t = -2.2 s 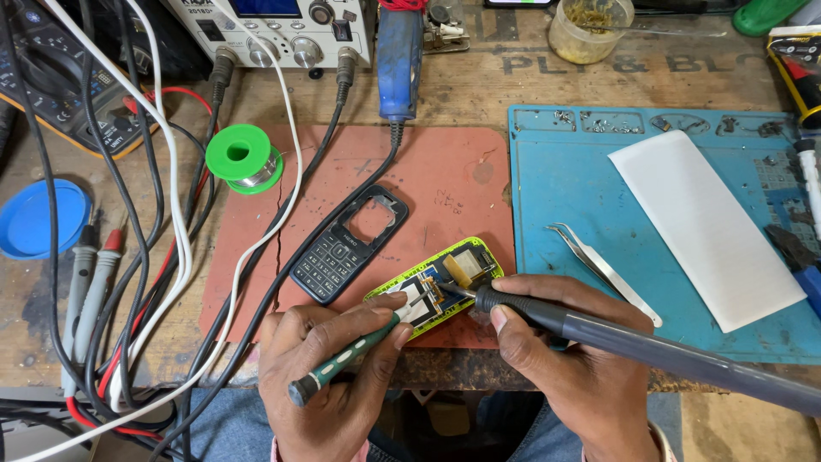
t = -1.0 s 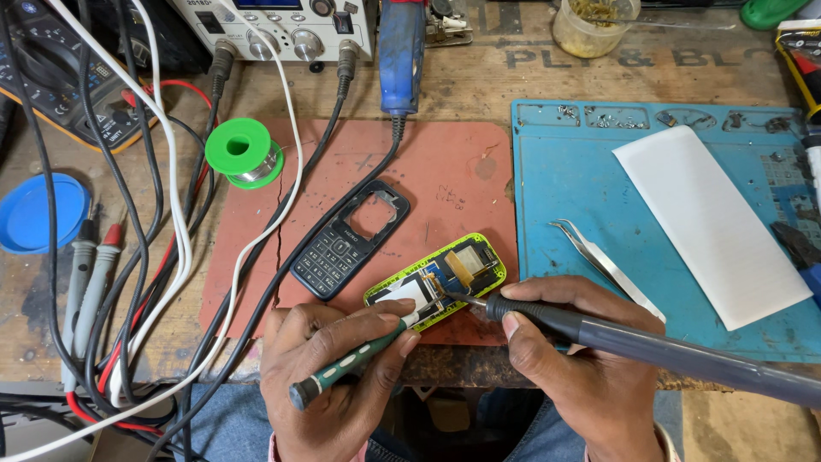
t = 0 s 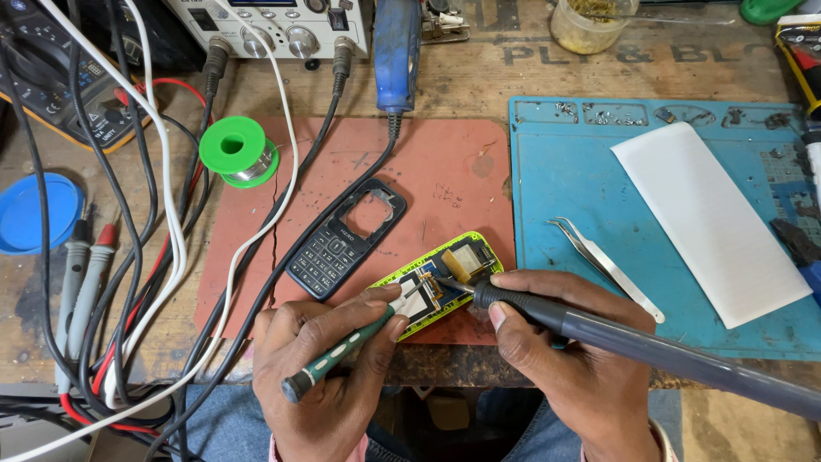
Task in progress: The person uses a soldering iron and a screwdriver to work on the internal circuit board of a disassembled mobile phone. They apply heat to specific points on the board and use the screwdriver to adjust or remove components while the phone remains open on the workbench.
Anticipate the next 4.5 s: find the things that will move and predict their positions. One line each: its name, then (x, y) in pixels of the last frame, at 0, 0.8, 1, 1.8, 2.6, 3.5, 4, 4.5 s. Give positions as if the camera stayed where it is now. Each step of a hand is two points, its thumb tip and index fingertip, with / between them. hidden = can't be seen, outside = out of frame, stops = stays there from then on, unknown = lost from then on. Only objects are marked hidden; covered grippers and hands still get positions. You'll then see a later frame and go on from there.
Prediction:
grey soldering iron: (616, 338) (620, 340) (619, 341) (642, 350) (631, 338) (623, 335) (516, 345) (493, 353)
green-handled screwdriver: (345, 348) (348, 355) (348, 358) (328, 359) (269, 255) stops
opened yellow-green phone body: (432, 284) (433, 284) (433, 285) (433, 287) (433, 287) (435, 289) (439, 302) (444, 300)
left hand: (401, 318)/(373, 306) (409, 331)/(381, 316) (407, 331)/(380, 316) (382, 334)/(354, 325) (281, 280)/(230, 256) (436, 332)/(392, 267) (444, 345)/(399, 278) (446, 342)/(402, 279)
right hand: (495, 316)/(506, 279) (503, 318)/(515, 285) (504, 318)/(515, 288) (553, 318)/(560, 300) (557, 297)/(567, 275) (580, 292)/(575, 262) (477, 329)/(492, 262) (470, 373)/(480, 286)

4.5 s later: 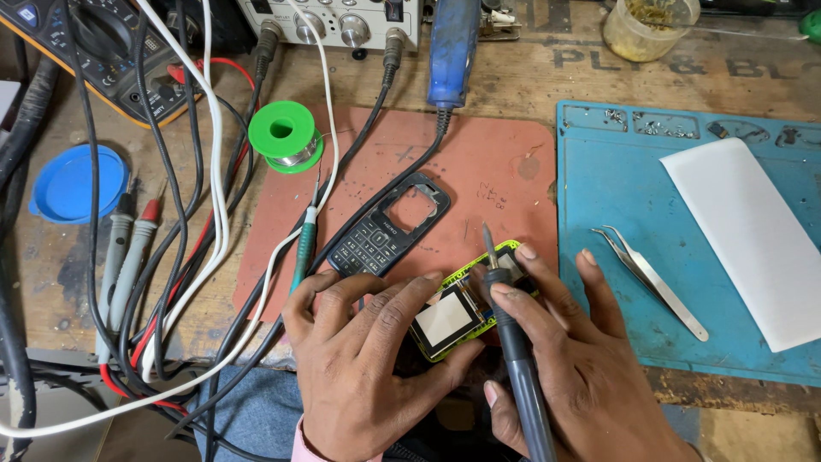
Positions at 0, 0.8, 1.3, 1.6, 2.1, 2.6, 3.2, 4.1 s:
grey soldering iron: (516, 357) (488, 365) (481, 360) stops
left hand: (468, 342)/(431, 276) (450, 343)/(421, 286) (446, 339)/(419, 290) (449, 339)/(421, 288) (446, 339)/(419, 290) (446, 341)/(420, 293) stops
right hand: (489, 374)/(508, 289) (469, 394)/(479, 307) (463, 394)/(473, 303) (463, 394)/(473, 303) (464, 393)/(472, 304) (464, 395)/(468, 310) stops

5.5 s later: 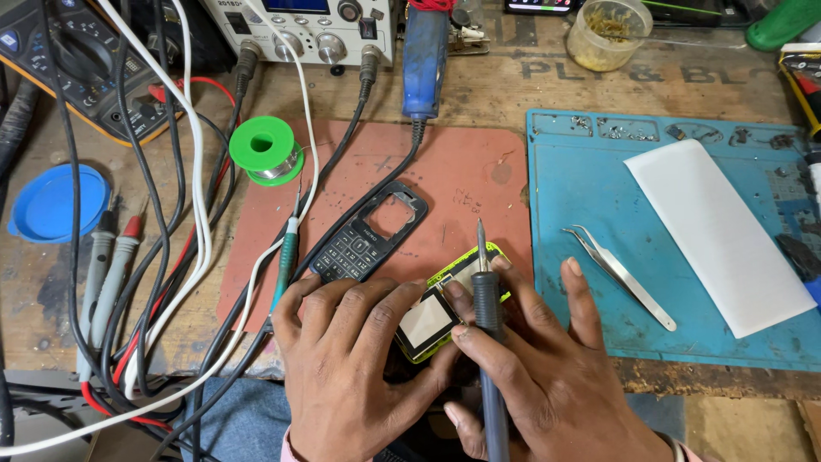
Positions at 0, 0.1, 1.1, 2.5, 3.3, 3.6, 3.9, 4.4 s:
grey soldering iron: (490, 353) (489, 352) (483, 352) (560, 341) (500, 349) (477, 345) (477, 332) (566, 318)
left hand: (448, 349)/(416, 283) (445, 350)/(417, 285) (441, 349)/(411, 291) (457, 342)/(425, 277) (453, 342)/(423, 275) (449, 340)/(427, 270) (453, 339)/(423, 273) (451, 346)/(415, 278)
right hand: (452, 396)/(462, 323) (454, 398)/(459, 324) (445, 403)/(452, 329) (475, 396)/(536, 325) (450, 394)/(475, 330) (432, 392)/(451, 321) (428, 391)/(450, 303) (495, 350)/(544, 260)

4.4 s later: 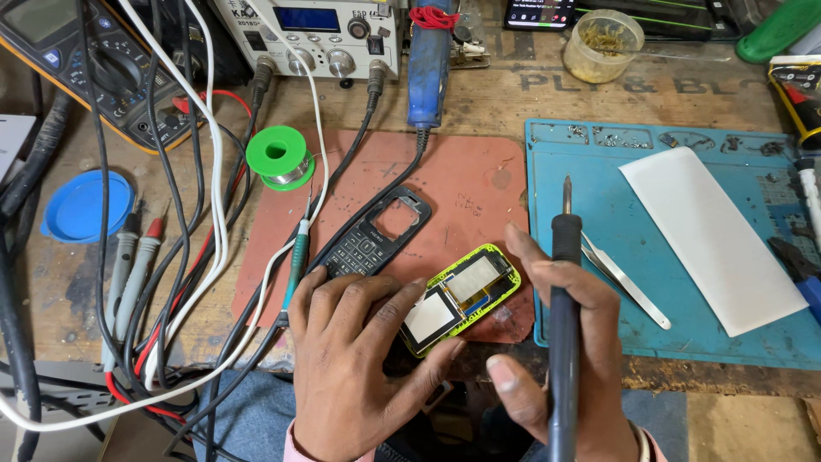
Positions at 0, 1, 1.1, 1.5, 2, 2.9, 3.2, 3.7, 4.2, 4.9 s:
grey soldering iron: (564, 318) (566, 319) (563, 319) (557, 320) (541, 330) (525, 336) (607, 319) (616, 318) (608, 317) (606, 317)
left hand: (454, 347)/(418, 280) (437, 342)/(411, 293) (437, 342)/(411, 294) (437, 338)/(409, 293) (442, 336)/(412, 292) (466, 322)/(419, 264) (472, 320)/(433, 263) (479, 329)/(445, 264) (469, 327)/(445, 269) (470, 326)/(453, 273)
right hand: (496, 349)/(543, 262) (506, 344)/(540, 259) (506, 344)/(537, 260) (499, 348)/(530, 261) (478, 377)/(504, 279) (473, 398)/(490, 306) (538, 336)/(591, 269) (553, 322)/(602, 264) (553, 320)/(593, 259) (551, 326)/(589, 258)

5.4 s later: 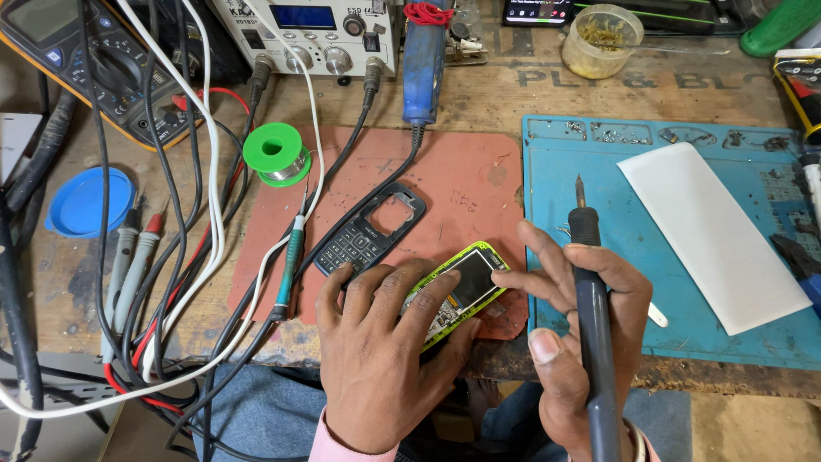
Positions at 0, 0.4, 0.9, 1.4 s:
left hand: (470, 325)/(449, 270) (469, 324)/(449, 272) (469, 324)/(449, 270) (466, 322)/(418, 246)
right hand: (545, 319)/(581, 247) (534, 316)/(571, 244) (529, 313)/(568, 246) (538, 309)/(580, 248)

